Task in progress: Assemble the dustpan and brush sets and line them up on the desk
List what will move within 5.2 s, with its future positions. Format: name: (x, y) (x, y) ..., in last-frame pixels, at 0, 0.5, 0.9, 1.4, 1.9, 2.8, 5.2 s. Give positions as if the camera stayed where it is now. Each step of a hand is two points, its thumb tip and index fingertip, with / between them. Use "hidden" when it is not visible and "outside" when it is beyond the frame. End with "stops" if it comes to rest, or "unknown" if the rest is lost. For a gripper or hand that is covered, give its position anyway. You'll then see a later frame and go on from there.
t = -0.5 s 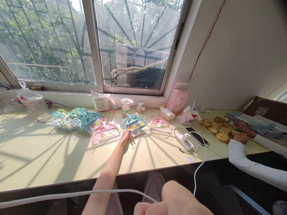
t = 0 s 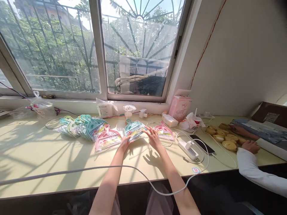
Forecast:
teal packaged dustpan and brush set: (135, 130) (140, 133) (142, 134) (142, 132) (143, 133) (144, 134) (163, 128)
left hand: (134, 135)/(132, 133) (136, 138)/(135, 137) (138, 141)/(135, 140) (140, 140)/(136, 137) unknown
right hand: (150, 137)/(140, 130) (148, 135)/(149, 137) (148, 133)/(150, 136) (148, 133)/(147, 134) (150, 136)/(148, 138) (148, 136)/(149, 132) unknown

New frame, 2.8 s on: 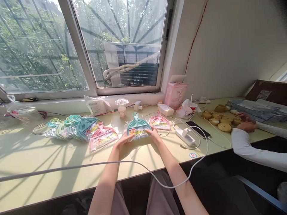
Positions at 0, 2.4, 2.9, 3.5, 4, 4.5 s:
teal packaged dustpan and brush set: (138, 128) (158, 119) (157, 118) (160, 119) stops
pink dustpan: (103, 137) (103, 137) (103, 137) (103, 137) (105, 138) (122, 122)
pink brush with white bristles: (102, 133) (102, 133) (102, 133) (102, 133) (104, 134) (120, 119)
colorful paper label card: (104, 141) (104, 141) (104, 141) (104, 141) (106, 141) (125, 126)
clear plastic packaging bag: (103, 138) (103, 138) (103, 138) (103, 138) (105, 139) (122, 124)
left hand: (137, 134)/(134, 129) (152, 119)/(152, 119) (151, 118)/(150, 119) (136, 120)/(135, 115) (99, 140)/(93, 142) unknown

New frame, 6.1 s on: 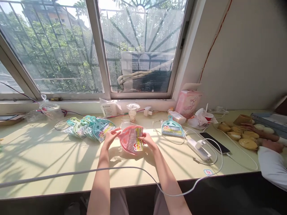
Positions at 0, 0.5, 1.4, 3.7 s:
pink dustpan: (130, 139) (138, 132) (128, 129) (123, 139)
pink brush with white bristles: (129, 139) (137, 131) (128, 128) (152, 132)
colorful paper label card: (139, 139) (146, 134) (149, 128) (177, 139)
clear plastic packaging bag: (122, 131) (108, 126) (57, 160) (57, 160)
left hand: (121, 129)/(120, 128) (102, 124)/(103, 128) (125, 126)/(125, 126) (117, 130)/(116, 131)
right hand: (137, 137)/(140, 137) (144, 131)/(147, 133) (150, 124)/(155, 130) (152, 129)/(153, 130)

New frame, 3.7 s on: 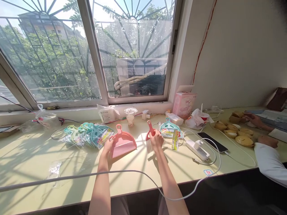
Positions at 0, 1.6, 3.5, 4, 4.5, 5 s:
pink dustpan: (122, 145) (138, 144) (134, 138) (135, 137) (135, 140) (136, 136)
pink brush with white bristles: (151, 135) (138, 136) (133, 136) (135, 135) (134, 138) (136, 135)
clear plastic packaging bag: (54, 172) (54, 172) (54, 172) (54, 170) (62, 174) (85, 140)
left hand: (117, 136)/(115, 137) (137, 141)/(137, 135) (130, 135)/(131, 133) (63, 161)/(48, 163) (55, 176)/(52, 173) (75, 136)/(73, 133)
right hand: (151, 133)/(152, 134) (143, 133)/(144, 133) (140, 134)/(142, 138) (142, 135)/(144, 138) (141, 136)/(143, 139) (143, 134)/(145, 138)

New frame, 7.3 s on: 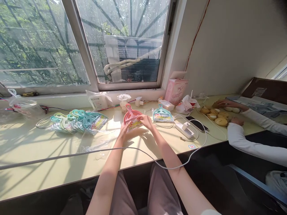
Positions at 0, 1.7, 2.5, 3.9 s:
pink dustpan: (133, 118) (138, 116) (130, 124) (130, 122)
pink brush with white bristles: (132, 115) (137, 114) (127, 122) (128, 119)
clear plastic packaging bag: (93, 145) hidden (117, 131) (124, 128)
right hand: (139, 121)/(136, 121) (139, 120)/(140, 119) (134, 126)/(135, 124) (131, 124)/(134, 123)

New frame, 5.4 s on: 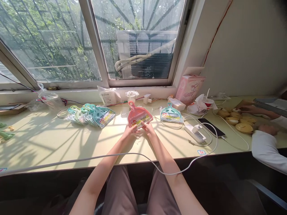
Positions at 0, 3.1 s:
colorful paper label card: (141, 121) (135, 123)
left hand: (139, 125)/(137, 120) (130, 120)/(128, 118)

